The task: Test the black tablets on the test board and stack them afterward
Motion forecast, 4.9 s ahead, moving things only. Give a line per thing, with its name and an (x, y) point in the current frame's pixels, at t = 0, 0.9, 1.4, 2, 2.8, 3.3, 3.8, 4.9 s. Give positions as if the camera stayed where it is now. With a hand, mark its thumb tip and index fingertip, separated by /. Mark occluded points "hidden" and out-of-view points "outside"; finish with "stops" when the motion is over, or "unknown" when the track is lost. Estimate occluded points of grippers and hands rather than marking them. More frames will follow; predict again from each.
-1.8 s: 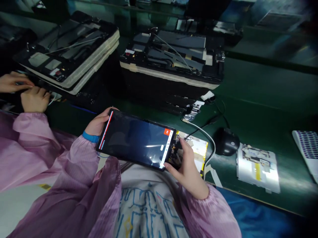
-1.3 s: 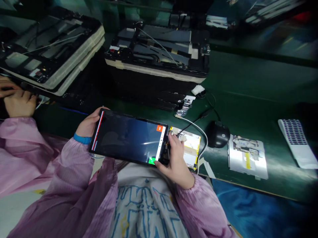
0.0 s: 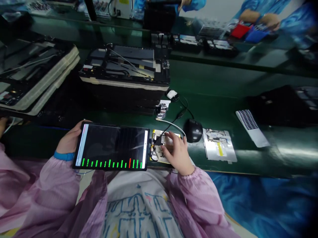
black tablet: (112, 147) (111, 148) (110, 149) (110, 149) (108, 151) (106, 153) (101, 162) (91, 152)
left hand: (84, 128)/(91, 123) (83, 129)/(89, 124) (82, 128)/(89, 123) (81, 128)/(88, 122) (79, 131)/(86, 125) (73, 135)/(75, 128) unknown
right hand: (163, 146)/(168, 133) (156, 146)/(153, 144) (156, 146)/(152, 144) (156, 146)/(155, 146) (159, 154)/(155, 147) (159, 154)/(153, 141) (150, 149)/(141, 148) (102, 166)/(92, 146)

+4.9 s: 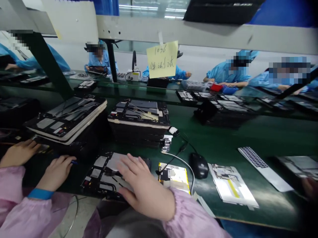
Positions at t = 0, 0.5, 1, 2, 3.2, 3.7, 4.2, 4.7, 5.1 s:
black tablet: (114, 175) (122, 174) (122, 174) (122, 174) (212, 93) (187, 100) stops
black tablet: (140, 112) (140, 112) (140, 112) (140, 112) (140, 112) (140, 112) (136, 113) (156, 158) (134, 177)
blue pen: (74, 162) (83, 162) (86, 166) (97, 178) (85, 162) (86, 160) stops
left hand: (73, 162)/(76, 160) (79, 163)/(80, 162) unknown

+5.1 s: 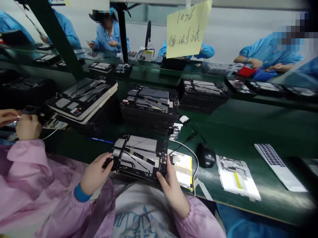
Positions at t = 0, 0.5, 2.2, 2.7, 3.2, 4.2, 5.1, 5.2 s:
black tablet: (140, 157) (135, 156) (127, 152) (143, 181) (135, 155) (140, 151) stops
left hand: (112, 161)/(113, 155) (113, 154)/(112, 151) (96, 156)/(99, 157) (105, 186)/(113, 182) (105, 143)/(107, 132) (174, 159)/(170, 160) (169, 150)/(165, 153) (167, 152)/(163, 155)
right hand: (159, 170)/(167, 155) (142, 160)/(147, 146) (171, 173)/(150, 168) (184, 150)/(164, 153) unknown

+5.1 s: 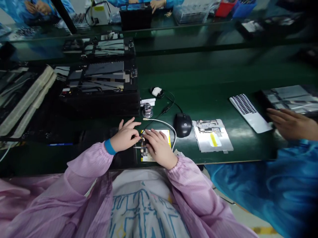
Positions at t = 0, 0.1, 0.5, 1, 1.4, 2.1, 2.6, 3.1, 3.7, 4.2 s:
left hand: (139, 137)/(136, 141) (139, 138)/(135, 143) (139, 139)/(136, 145) (138, 140)/(136, 145) (138, 140)/(136, 145) (139, 141)/(137, 146) (140, 141)/(139, 147) (139, 140)/(139, 146) (149, 148)/(151, 144) (136, 146)/(139, 147)
right hand: (149, 144)/(143, 137) (148, 145)/(144, 140) (146, 149)/(144, 146) (146, 150)/(145, 146) (146, 150)/(145, 146) (145, 150)/(144, 145) (144, 150)/(145, 148) (144, 150)/(140, 145) (153, 147)/(152, 148) (153, 148)/(150, 148)

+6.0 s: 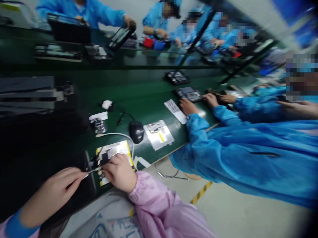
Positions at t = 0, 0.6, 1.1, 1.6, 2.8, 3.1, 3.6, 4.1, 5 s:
black tablet: (47, 188) (47, 188) (47, 188) (47, 188) (47, 188) (47, 188) (39, 204) (26, 212) (21, 224)
right hand: (102, 172)/(103, 168) (104, 166)/(105, 163) (104, 172)/(103, 165) (108, 178)/(103, 171) (105, 182)/(103, 172) (104, 182)/(102, 172) (104, 183)/(103, 171) (103, 172)/(108, 159) (40, 223)/(32, 194)

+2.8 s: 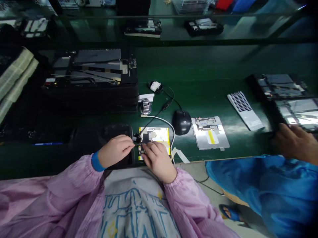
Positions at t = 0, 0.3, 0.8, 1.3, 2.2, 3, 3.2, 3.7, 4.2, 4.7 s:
black tablet: (102, 147) (102, 147) (98, 150) (94, 151) (95, 156) (89, 158) (90, 157) (86, 160) (87, 159) (85, 163)
left hand: (133, 145)/(134, 149) (133, 147)/(137, 147) (71, 141)/(65, 136) (56, 140)/(61, 136) (50, 157)/(64, 135) (49, 160)/(65, 133) (50, 159)/(65, 133) (48, 161)/(64, 133) (47, 161)/(64, 133) (28, 164)/(58, 137)
right hand: (143, 155)/(141, 145) (142, 155)/(140, 145) (142, 155)/(142, 145) (142, 146)/(147, 136) (100, 164)/(96, 143) (91, 179)/(79, 173) (91, 178)/(82, 173) (87, 181)/(72, 176) (68, 146)/(64, 132) (46, 152)/(53, 153)

